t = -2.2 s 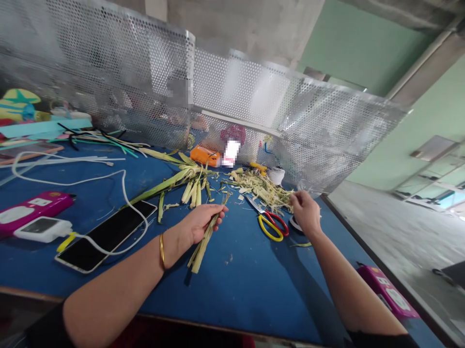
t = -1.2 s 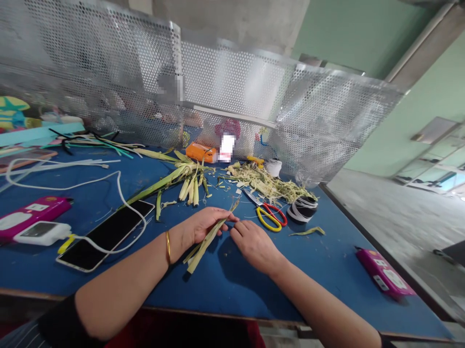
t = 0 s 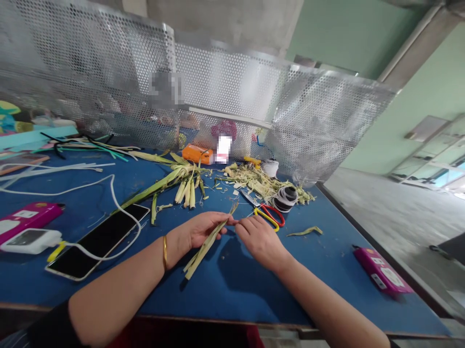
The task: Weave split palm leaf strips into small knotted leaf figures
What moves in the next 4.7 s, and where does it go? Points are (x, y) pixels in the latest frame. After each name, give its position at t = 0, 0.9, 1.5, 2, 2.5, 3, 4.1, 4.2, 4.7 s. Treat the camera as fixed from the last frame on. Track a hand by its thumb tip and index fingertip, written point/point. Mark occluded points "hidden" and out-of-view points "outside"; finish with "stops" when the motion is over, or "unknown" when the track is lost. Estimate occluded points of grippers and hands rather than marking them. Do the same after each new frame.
bundle of split palm leaf strips: (208, 243) (204, 236) (204, 238) (198, 233) (199, 221) (203, 223) (229, 224) (230, 227) (223, 199)
red and yellow handled scissors: (263, 212) (266, 224) (271, 237) (271, 237) (261, 225) stops
left hand: (232, 218)/(233, 221) (221, 209)/(221, 212) (221, 209)/(221, 212) (218, 201)/(217, 204) (227, 194)/(225, 202) (224, 197)/(227, 201) (227, 224)/(229, 232) (231, 226)/(232, 236) (223, 199)/(226, 205)
right hand: (238, 230)/(238, 233) (276, 229)/(270, 212) (270, 228)/(271, 235) (272, 237)/(273, 227) (224, 204)/(222, 206) (232, 197)/(237, 207) (237, 208)/(236, 215) (236, 209)/(237, 217) (230, 208)/(231, 215)

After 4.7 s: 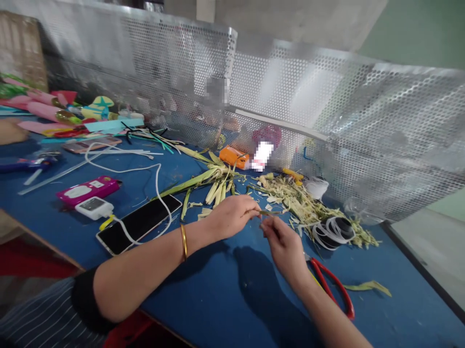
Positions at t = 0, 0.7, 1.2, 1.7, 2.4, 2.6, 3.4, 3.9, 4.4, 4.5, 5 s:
bundle of split palm leaf strips: (258, 213) (209, 210) (208, 212) (207, 211) (263, 214) (207, 220) (258, 220) (209, 229) (256, 224) (224, 276) (228, 279)
left hand: (258, 212)/(259, 220) (255, 224)/(256, 229) (257, 212)/(260, 215) (256, 213)/(255, 218) (261, 214)/(260, 216) (254, 218)/(258, 222) (259, 217)/(260, 220) (252, 224)/(257, 227) (251, 227)/(251, 229) (251, 230)/(251, 233) (244, 243)/(246, 246)
right hand: (264, 225)/(263, 234) (264, 232)/(261, 242) (260, 227)/(261, 234) (259, 236)/(254, 243) (273, 219)/(274, 225) (261, 233)/(258, 241) (270, 221)/(269, 227) (263, 228)/(260, 236) (264, 231)/(263, 240) (263, 234)/(262, 243) (261, 255)/(260, 266)

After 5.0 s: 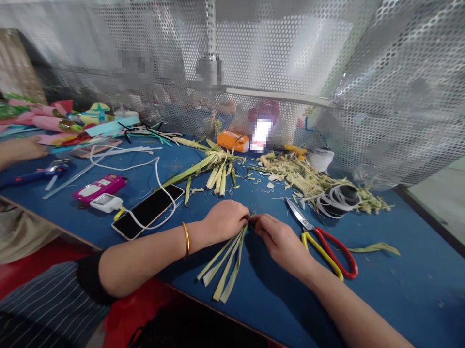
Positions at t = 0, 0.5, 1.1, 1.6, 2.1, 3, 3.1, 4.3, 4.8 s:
left hand: (246, 220)/(248, 222) (240, 216)/(243, 220) (256, 211)/(251, 218) (254, 226)/(257, 224) (256, 220)/(254, 221) (255, 219)/(254, 218) (255, 220)/(253, 219) (254, 221)/(254, 217) (250, 213)/(252, 215)
right hand: (261, 228)/(260, 238) (262, 231)/(257, 238) (264, 230)/(261, 239) (260, 222)/(262, 229) (267, 212)/(263, 207) (259, 217)/(257, 221) (261, 216)/(258, 223) (261, 213)/(257, 210) (262, 218)/(256, 214)

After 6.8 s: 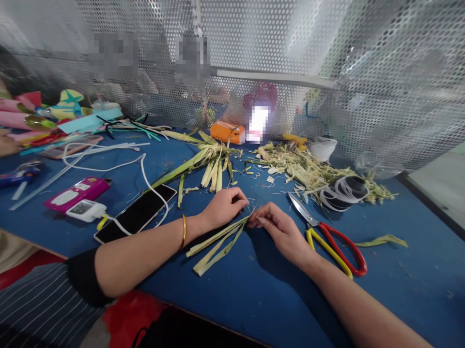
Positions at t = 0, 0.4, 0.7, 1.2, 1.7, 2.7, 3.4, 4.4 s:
bundle of split palm leaf strips: (225, 238) (225, 246) (229, 250) (234, 258) (232, 261) (225, 252) stops
left hand: (247, 202)/(246, 207) (252, 208)/(250, 212) (252, 211)/(251, 213) (253, 219)/(253, 224) (252, 220)/(255, 224) (258, 214)/(255, 221) (257, 211)/(254, 217) (255, 216)/(253, 215)
right hand: (258, 216)/(255, 222) (260, 218)/(260, 228) (261, 218)/(260, 227) (265, 215)/(255, 219) (264, 214)/(258, 218) (268, 209)/(260, 206) (261, 214)/(261, 221) (261, 215)/(258, 216)

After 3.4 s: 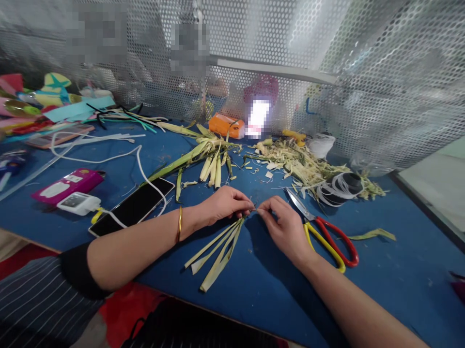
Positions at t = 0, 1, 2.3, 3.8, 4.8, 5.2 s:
bundle of split palm leaf strips: (224, 243) (225, 242) (230, 238) (233, 239) (224, 237) (237, 231)
left hand: (256, 206)/(253, 212) (254, 211)/(252, 209) (254, 206)/(249, 209) (251, 197)/(247, 199) (253, 199)/(252, 202) (265, 195)/(259, 200)

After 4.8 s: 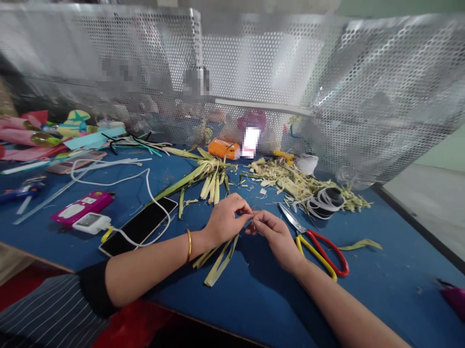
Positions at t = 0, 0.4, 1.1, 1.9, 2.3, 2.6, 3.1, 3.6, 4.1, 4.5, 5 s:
bundle of split palm leaf strips: (224, 250) (236, 244) (230, 211) (227, 196) (224, 191) (220, 188) (222, 190) (222, 192) (223, 194) (223, 194) (217, 212)
red and yellow handled scissors: (313, 243) (313, 243) (313, 243) (303, 239) (291, 251) (263, 257) (257, 276) (252, 264) (253, 261) (259, 255) (289, 217)
left hand: (249, 214)/(249, 217) (258, 210)/(254, 214) (252, 211)/(252, 217) (234, 197)/(227, 208) (229, 192)/(222, 202) (225, 189)/(219, 201) (226, 190)/(221, 201) (227, 191)/(222, 203) (227, 194)/(223, 205) (227, 193)/(224, 204) (244, 194)/(241, 200)
right hand: (254, 220)/(255, 229) (262, 217)/(262, 225) (260, 225)/(259, 230) (319, 251)/(311, 234) (286, 254)/(279, 238) (290, 242)/(257, 246) (272, 240)/(235, 246) (260, 231)/(229, 235) (263, 222)/(231, 228) (263, 222)/(240, 226) (290, 212)/(292, 212)

